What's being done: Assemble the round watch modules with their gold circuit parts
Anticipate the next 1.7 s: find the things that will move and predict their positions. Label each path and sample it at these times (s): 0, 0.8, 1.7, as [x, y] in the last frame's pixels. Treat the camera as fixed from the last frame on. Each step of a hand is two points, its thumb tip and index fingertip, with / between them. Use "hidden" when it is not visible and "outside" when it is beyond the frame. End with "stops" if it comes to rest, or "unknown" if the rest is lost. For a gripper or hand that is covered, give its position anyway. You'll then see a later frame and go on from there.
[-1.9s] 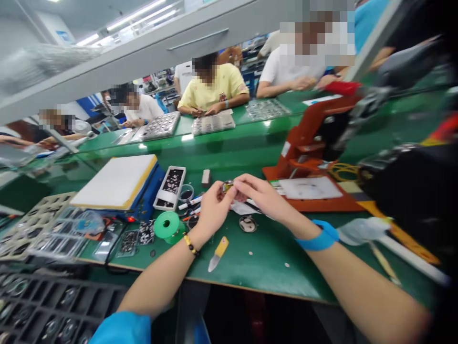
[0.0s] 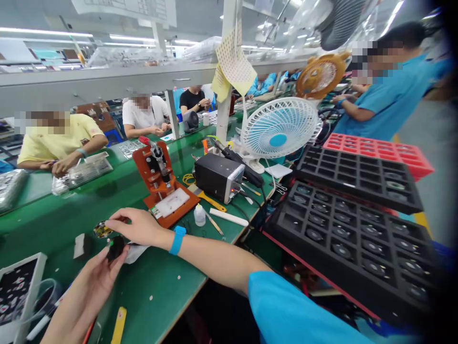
round watch module with gold circuit: [103, 229] [106, 240] [107, 244]
left hand: [112, 251]/[116, 235] [101, 244]/[108, 237] [103, 247]/[107, 240]
right hand: [105, 223]/[111, 225] [108, 236]/[111, 235] [111, 236]/[117, 235]

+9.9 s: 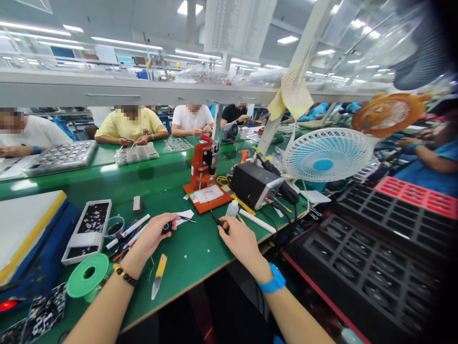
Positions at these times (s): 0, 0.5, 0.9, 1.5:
round watch module with gold circuit: [167, 226] [174, 233] [171, 228] [157, 218]
thin black hand tool: [219, 223] [188, 220] hidden hidden
left hand: [179, 214]/[180, 219] [191, 221]/[189, 224] [186, 216]/[182, 221] [166, 203]/[167, 206]
right hand: [220, 227]/[219, 223] [191, 227]/[194, 224] [224, 223]/[223, 223] [230, 212]/[232, 205]

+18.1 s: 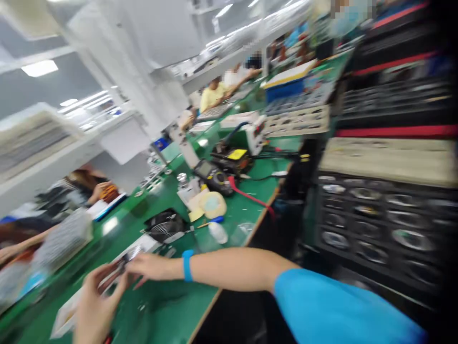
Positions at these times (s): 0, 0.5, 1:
round dark-faced watch body: [123, 265] [118, 274] [121, 276]
left hand: [148, 247]/[144, 239] [117, 284]/[108, 272] [119, 287]/[107, 270]
right hand: [111, 269]/[124, 278] [106, 281]/[118, 279] [109, 275]/[113, 277]

